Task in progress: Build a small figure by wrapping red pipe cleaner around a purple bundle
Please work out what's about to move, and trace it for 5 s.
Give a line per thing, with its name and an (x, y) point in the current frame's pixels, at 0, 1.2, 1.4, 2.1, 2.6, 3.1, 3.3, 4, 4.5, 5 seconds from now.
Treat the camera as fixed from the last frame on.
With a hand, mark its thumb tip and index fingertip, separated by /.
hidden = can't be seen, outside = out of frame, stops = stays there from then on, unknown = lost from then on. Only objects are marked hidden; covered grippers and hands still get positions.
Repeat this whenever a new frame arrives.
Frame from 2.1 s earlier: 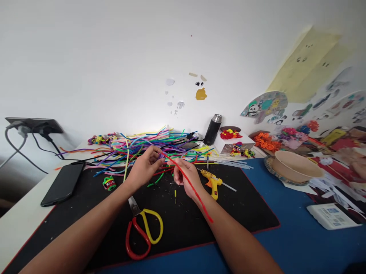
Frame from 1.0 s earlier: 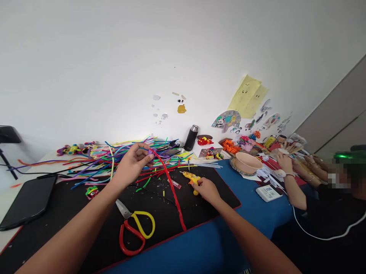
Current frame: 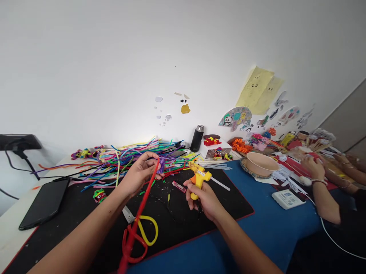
yellow hot glue gun: (199, 177) (192, 185) (190, 184) (194, 181) stops
red pipe cleaner: (139, 213) (131, 214) (157, 216) (170, 216) (183, 219) (189, 220) (180, 219) (188, 220) stops
purple pipe cleaner bundle: (161, 165) (164, 170) (167, 174) stops
left hand: (162, 165)/(157, 158) (166, 170)/(162, 163) (167, 173)/(165, 166) (172, 172)/(166, 167) stops
right hand: (188, 182)/(186, 185) (185, 192)/(174, 203) (183, 190)/(172, 202) (185, 184)/(180, 192) (184, 182)/(182, 194) (181, 183)/(179, 190) (181, 183)/(183, 198) stops

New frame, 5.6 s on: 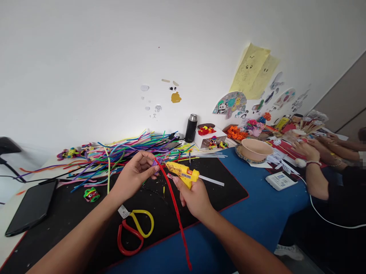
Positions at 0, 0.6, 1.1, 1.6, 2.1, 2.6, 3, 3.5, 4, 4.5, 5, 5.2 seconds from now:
yellow hot glue gun: (185, 174) (184, 175) (199, 170) (195, 171) (198, 176) stops
red pipe cleaner: (177, 209) (176, 211) (162, 206) (173, 208) (174, 205) (175, 194) (172, 189) (174, 190) stops
purple pipe cleaner bundle: (156, 165) (156, 165) (148, 157) (154, 163) (154, 163) (153, 165) (147, 162) (147, 162) (149, 161) (149, 162) (150, 163) (151, 164)
left hand: (161, 166)/(155, 161) (162, 166)/(155, 161) (152, 159)/(146, 154) (160, 164)/(154, 159) (159, 165)/(153, 160) (157, 169)/(155, 164) (151, 166)/(148, 160) (152, 166)/(148, 161) (154, 164)/(148, 160) stops
right hand: (172, 176)/(175, 187) (172, 178)/(178, 190) (195, 163)/(191, 172) (190, 168)/(186, 177) (194, 179)/(201, 191) (161, 173)/(158, 181) (155, 162)/(154, 174) (159, 160)/(158, 172) stops

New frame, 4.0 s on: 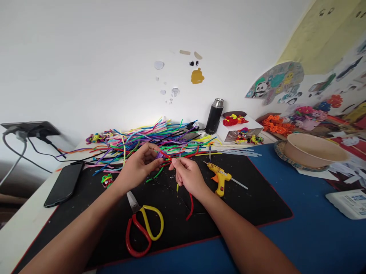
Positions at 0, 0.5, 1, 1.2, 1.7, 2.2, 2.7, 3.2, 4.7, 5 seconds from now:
purple pipe cleaner bundle: (160, 156) (160, 157) (161, 159) (162, 160) (164, 161) (164, 161) (167, 164) (167, 165) (168, 164) (169, 162)
left hand: (165, 160)/(159, 154) (166, 159)/(160, 153) (166, 159)/(161, 153) (166, 160)/(162, 154) (166, 161)/(163, 154) (166, 161)/(162, 154) (167, 163)/(166, 157) (166, 164)/(167, 158) (168, 161)/(169, 159) (174, 166)/(168, 157)

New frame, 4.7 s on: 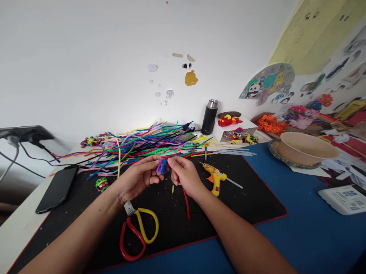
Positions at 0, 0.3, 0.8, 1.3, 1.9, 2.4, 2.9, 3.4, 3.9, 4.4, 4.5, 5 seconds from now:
red pipe cleaner: (185, 194) (185, 194) (186, 194) (186, 195) (186, 196) (186, 195) (186, 194) (185, 191) (184, 191) (187, 194) (186, 196) (163, 161)
left hand: (162, 163)/(163, 161) (167, 168)/(163, 159) (165, 163)/(160, 154) (164, 161)/(160, 155) (163, 158)/(159, 155) (160, 158)/(160, 156) (159, 156)/(161, 160) (160, 161)/(160, 165) (163, 165)/(163, 171) (169, 169)/(164, 154) (167, 168)/(164, 155) (164, 166)/(163, 156)

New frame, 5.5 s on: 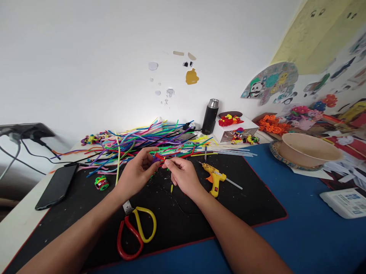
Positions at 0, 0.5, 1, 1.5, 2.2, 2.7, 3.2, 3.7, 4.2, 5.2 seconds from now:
purple pipe cleaner bundle: (157, 161) (157, 161) (158, 164) (158, 166) (158, 167) (158, 166) (158, 167) (161, 168) (162, 164) (158, 162)
left hand: (161, 161)/(159, 151) (163, 160)/(159, 152) (162, 160)/(160, 152) (161, 162)/(164, 152) (160, 162)/(163, 150) (161, 161)/(162, 151) (159, 164)/(164, 150) (161, 161)/(168, 160) (166, 168)/(166, 159) (163, 163)/(162, 158)

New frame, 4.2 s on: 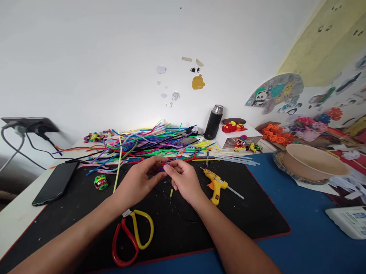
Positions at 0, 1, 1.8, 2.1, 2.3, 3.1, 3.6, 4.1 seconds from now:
left hand: (168, 172)/(168, 163) (165, 166)/(164, 161) (165, 166)/(165, 161) (165, 167)/(166, 162) (165, 168)/(167, 163) (166, 165)/(170, 162) (168, 173)/(170, 164) (165, 167)/(166, 159)

